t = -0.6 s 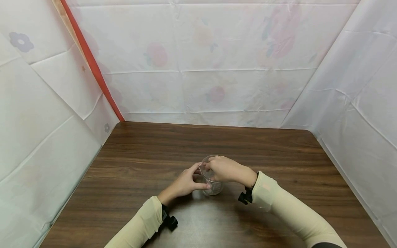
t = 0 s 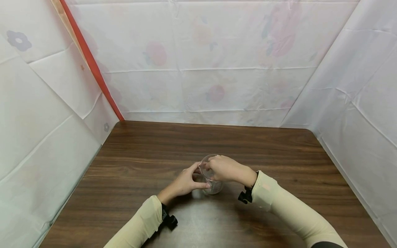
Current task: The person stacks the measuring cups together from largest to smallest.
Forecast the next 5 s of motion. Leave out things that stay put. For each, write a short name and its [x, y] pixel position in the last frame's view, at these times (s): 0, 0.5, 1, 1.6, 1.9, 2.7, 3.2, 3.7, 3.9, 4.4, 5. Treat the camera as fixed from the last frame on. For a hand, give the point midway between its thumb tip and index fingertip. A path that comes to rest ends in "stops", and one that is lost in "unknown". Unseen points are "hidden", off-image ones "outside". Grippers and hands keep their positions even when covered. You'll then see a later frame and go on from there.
right hand: [203, 177] [202, 176] [203, 178] [202, 175] [201, 175] [198, 172] [199, 168] [201, 165] [202, 164] [204, 158] [208, 151]

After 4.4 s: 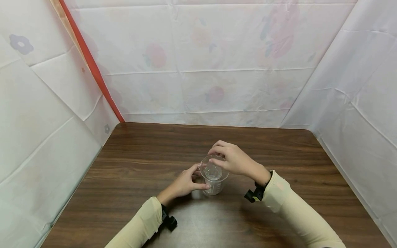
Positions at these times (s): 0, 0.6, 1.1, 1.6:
right hand: [204, 159] [207, 152] [212, 148] [217, 144]

